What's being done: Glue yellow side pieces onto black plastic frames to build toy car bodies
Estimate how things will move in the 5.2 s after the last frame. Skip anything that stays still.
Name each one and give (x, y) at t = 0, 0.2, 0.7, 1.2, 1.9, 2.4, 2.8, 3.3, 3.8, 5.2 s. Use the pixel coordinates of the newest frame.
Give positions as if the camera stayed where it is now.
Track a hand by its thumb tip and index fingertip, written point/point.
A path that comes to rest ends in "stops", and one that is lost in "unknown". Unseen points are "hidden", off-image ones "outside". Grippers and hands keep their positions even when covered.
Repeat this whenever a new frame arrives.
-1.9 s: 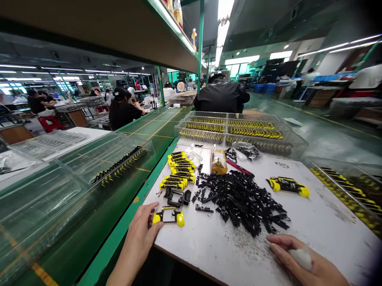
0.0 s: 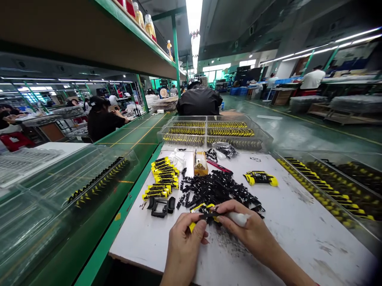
yellow and black toy car body: (202, 216) (200, 214) (201, 224) (201, 228) (216, 236) (215, 234) (215, 234) (214, 234) (213, 236) (217, 235)
white glue bottle: (239, 218) (236, 223) (232, 245) (263, 256) (244, 269) (238, 263) (238, 252) (235, 243) (231, 244) (244, 232)
small black plastic side piece: (209, 214) (207, 216) (210, 230) (229, 237) (217, 245) (217, 241) (216, 242) (215, 241) (215, 244) (219, 242)
left hand: (203, 220)/(208, 220) (200, 217)/(205, 220) (201, 234)/(206, 237) (199, 240)/(203, 231) (204, 232)/(207, 222) (206, 235)/(208, 223) (206, 230)/(209, 221) (208, 229)/(212, 223) (205, 227)/(212, 223) (214, 236)/(208, 224)
right hand: (219, 215)/(218, 214) (218, 218)/(216, 215) (247, 249)/(223, 241) (253, 248)/(250, 257) (238, 251)/(228, 252) (239, 250)/(227, 250) (235, 247)/(230, 249) (233, 242)/(229, 243) (234, 245)/(228, 242) (225, 234)/(225, 235)

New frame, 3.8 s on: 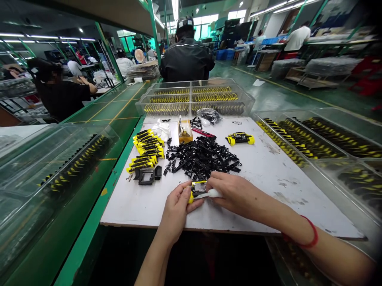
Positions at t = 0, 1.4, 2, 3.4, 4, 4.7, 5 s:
yellow and black toy car body: (198, 191) (201, 190) (202, 191) (219, 199) (210, 201) (206, 197) (197, 188)
white glue bottle: (213, 194) (224, 183) (225, 183) (243, 197) (218, 183) (202, 173) (210, 157)
left hand: (190, 185)/(197, 181) (199, 190)/(194, 182) (201, 192)/(195, 182) (203, 210)/(212, 194) (210, 206)/(203, 194) (207, 205)/(194, 184) (201, 197)/(187, 182)
right hand: (216, 194)/(211, 193) (208, 187)/(208, 188) (209, 191)/(209, 188) (222, 198)/(220, 194) (212, 187)/(212, 191) (202, 179)/(202, 180) (202, 162)/(204, 159)

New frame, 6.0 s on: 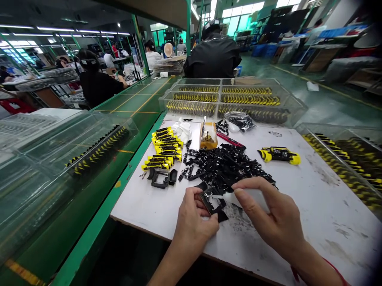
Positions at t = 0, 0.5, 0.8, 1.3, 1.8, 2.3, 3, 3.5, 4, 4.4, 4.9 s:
white glue bottle: (246, 199) (240, 198) (240, 197) (240, 197) (237, 197) (249, 195) (245, 203) (244, 203) (254, 172) (261, 149) (216, 130)
right hand: (238, 190)/(236, 188) (231, 189)/(230, 189) (230, 189)/(229, 189) (233, 188)/(232, 188) (229, 189)/(228, 189) (242, 185)/(241, 184) (233, 194)/(233, 195) (233, 194)/(234, 195) unknown

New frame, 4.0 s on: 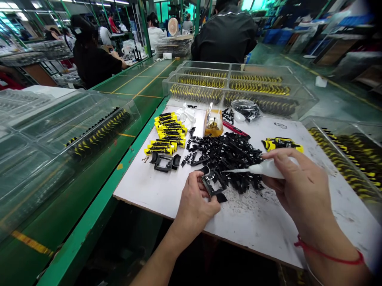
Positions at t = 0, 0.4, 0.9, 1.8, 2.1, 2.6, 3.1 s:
white glue bottle: (263, 158) (273, 136) (226, 115) (258, 162) (268, 163) (260, 169) (265, 167)
thin dark pick tool: hidden hidden (216, 114) (224, 165) (228, 168) (225, 184) (226, 182)

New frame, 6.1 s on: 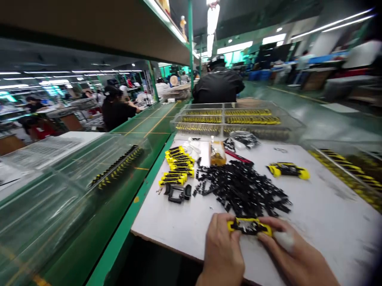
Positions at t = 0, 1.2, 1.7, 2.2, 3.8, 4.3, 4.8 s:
yellow and black toy car body: (249, 227) (245, 226) (244, 225) (245, 225) (289, 173) (292, 174) (292, 174)
white glue bottle: hidden (283, 235) (286, 232) (288, 234) (329, 175) (340, 228) (313, 243)
left hand: (233, 235)/(236, 221) (234, 228)/(225, 210) (229, 220)/(221, 208) (234, 227)/(221, 208) unknown

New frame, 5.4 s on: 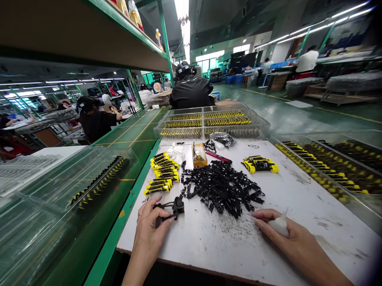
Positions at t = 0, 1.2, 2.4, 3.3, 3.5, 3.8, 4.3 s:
white glue bottle: (279, 226) (258, 205) (267, 244) (275, 275) (265, 269) (256, 260) (253, 260)
yellow and black toy car body: (164, 214) (211, 231) (222, 232) (223, 229) (224, 230) (222, 227) (223, 226)
small black plastic side piece: hidden hidden (233, 233) (238, 246) (230, 243) (224, 238) (224, 235)
left hand: (169, 217)/(169, 219) (215, 229)/(204, 218) (225, 234)/(225, 230) (211, 220)/(213, 214) (213, 222)/(215, 215) (214, 224)/(216, 215) (215, 225)/(218, 215)
right hand: (257, 221)/(255, 217) (248, 209)/(250, 203) (253, 237)/(246, 238) (255, 249)/(245, 247) (247, 245)/(239, 244) (241, 241)/(234, 240) (241, 241)/(232, 238)

